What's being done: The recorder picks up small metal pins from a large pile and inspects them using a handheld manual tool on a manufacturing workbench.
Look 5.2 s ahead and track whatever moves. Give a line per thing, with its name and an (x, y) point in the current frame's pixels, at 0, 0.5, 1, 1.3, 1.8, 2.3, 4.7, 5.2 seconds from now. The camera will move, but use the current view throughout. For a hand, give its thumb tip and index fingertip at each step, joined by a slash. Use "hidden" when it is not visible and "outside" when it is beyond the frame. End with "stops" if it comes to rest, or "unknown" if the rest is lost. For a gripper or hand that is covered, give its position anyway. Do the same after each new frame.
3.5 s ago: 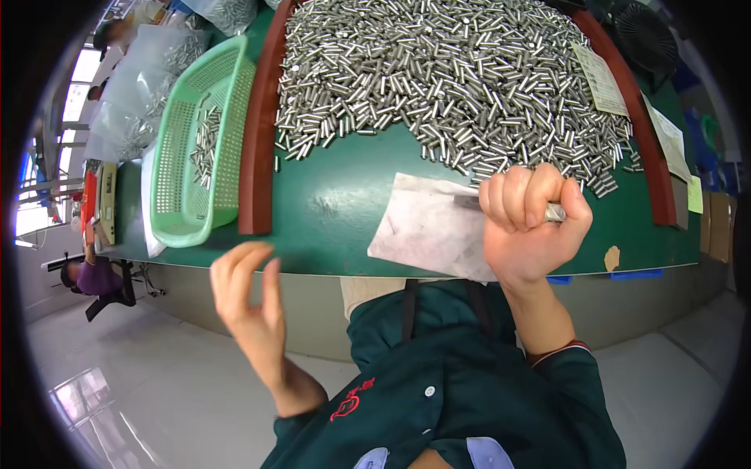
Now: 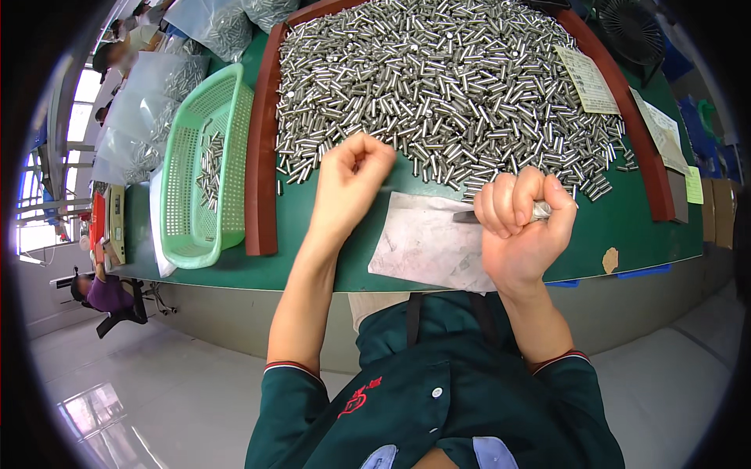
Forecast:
metal scraper tool with wrapped handle: (505, 215) (504, 213) (504, 212) (505, 214) (492, 216) (480, 224) hidden (471, 225)
small metal pin: hidden hidden (397, 156) (397, 160) (424, 234) (429, 234) hidden hidden
left hand: (387, 154)/(385, 165) (402, 166)/(397, 164) (389, 156)/(401, 148) (390, 158)/(403, 152) (420, 239)/(413, 235) (418, 239)/(414, 237) (386, 172)/(399, 169) (357, 167)/(346, 159)

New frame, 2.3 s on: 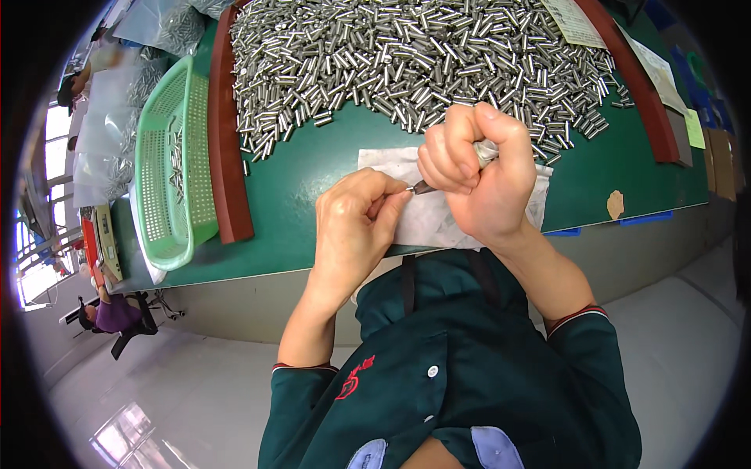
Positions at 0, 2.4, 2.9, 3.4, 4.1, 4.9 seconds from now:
small metal pin: hidden hidden (326, 114) (337, 118) (355, 137) (409, 194)
left hand: (397, 196)/(392, 194) (350, 127)/(365, 122) (321, 129)/(309, 123) (323, 121)/(326, 120) (353, 141)/(356, 145) (396, 200)/(391, 200)

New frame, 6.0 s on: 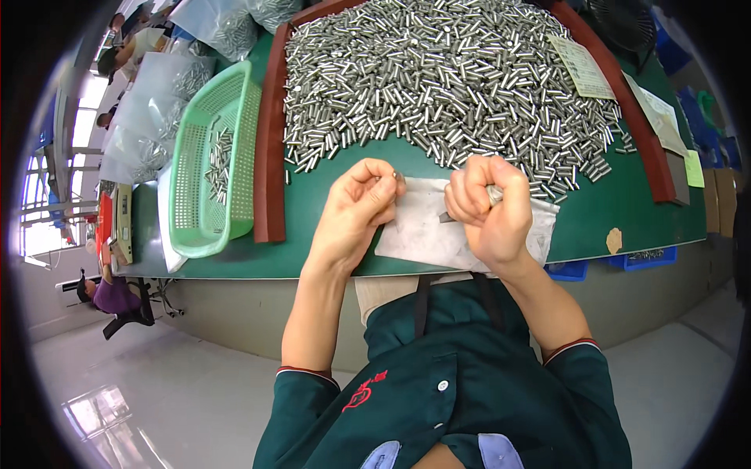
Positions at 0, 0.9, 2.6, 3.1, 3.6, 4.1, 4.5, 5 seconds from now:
small metal pin: hidden hidden hidden hidden (410, 152) (432, 212) stops
left hand: (395, 184)/(398, 181) (410, 153)/(412, 144) (397, 133)/(397, 140) (408, 145)/(409, 140) (403, 155)/(400, 154) (420, 218)/(416, 214) stops

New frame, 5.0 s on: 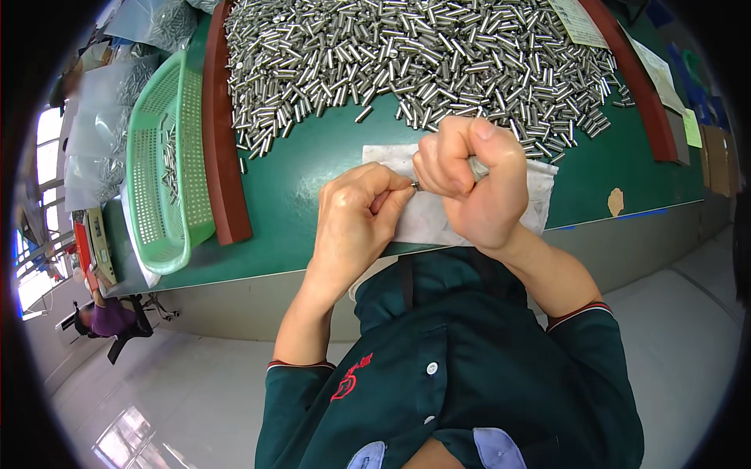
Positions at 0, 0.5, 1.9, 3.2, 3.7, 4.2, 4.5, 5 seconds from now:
small metal pin: (413, 184) (377, 160) hidden hidden hidden hidden hidden hidden
small metal pin: hidden hidden (348, 112) (410, 192) (410, 193) (409, 194) (411, 194) (400, 189)
handful of small metal pins: hidden (337, 180) hidden hidden hidden hidden hidden (366, 209)
left hand: (401, 192)/(396, 190) (372, 165)/(371, 162) (336, 112)/(350, 106) (400, 201)/(392, 199) (398, 201)/(391, 202) (398, 201)/(390, 202) (399, 202)/(391, 203) (388, 195)/(383, 196)
right hand: (475, 117)/(467, 181) (469, 108)/(465, 167) (474, 110)/(471, 168) (486, 109)/(479, 169) (485, 110)/(478, 170) (482, 111)/(474, 173) (471, 117)/(470, 179) (476, 131)/(471, 189)

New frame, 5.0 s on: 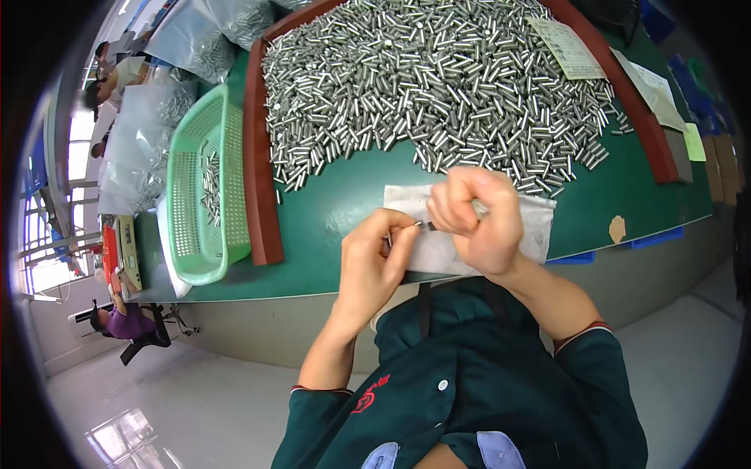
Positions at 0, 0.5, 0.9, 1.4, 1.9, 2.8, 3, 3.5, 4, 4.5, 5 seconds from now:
metal scraper tool with wrapped handle: (459, 216) (471, 208) (481, 201) (480, 193) (479, 202) (453, 213) (454, 216) (462, 192) (523, 189) (621, 306) (560, 246)
small metal pin: hidden hidden hidden (386, 137) (410, 219) (418, 225) (420, 228) hidden hidden hidden hidden
handful of small metal pins: (386, 240) (342, 174) (349, 168) (356, 162) hidden hidden hidden hidden (340, 240) (338, 259) (336, 273)
left hand: (406, 229)/(402, 230) (327, 139)/(349, 160) (387, 147)/(379, 146) (381, 143)/(379, 144) (401, 230)/(395, 229) (410, 231)/(403, 229) (413, 234)/(406, 232) (402, 231)/(397, 220) (328, 231)/(345, 212) (324, 236)/(341, 233) (316, 252)/(335, 264)

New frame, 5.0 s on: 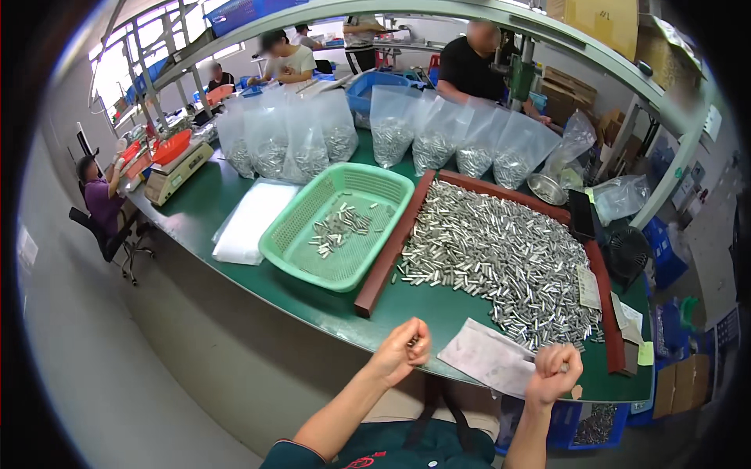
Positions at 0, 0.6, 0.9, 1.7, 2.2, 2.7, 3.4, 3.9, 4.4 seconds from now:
metal scraper tool with wrapped handle: (552, 363) (542, 335) (542, 343) stops
handful of small metal pins: (413, 341) (432, 298) (440, 279) (470, 334) (473, 323) hidden hidden hidden hidden
left hand: (411, 321)/(419, 335) (448, 284)/(450, 297) (456, 279)/(451, 278) (481, 335)/(481, 337) (476, 323)/(480, 323) (362, 208)/(356, 199) (484, 313)/(491, 307) (478, 311)/(480, 306) (478, 308)/(479, 309)
right hand: (573, 350)/(556, 371) (574, 317)/(561, 339) (574, 325)/(559, 347) (567, 320)/(555, 343) stops

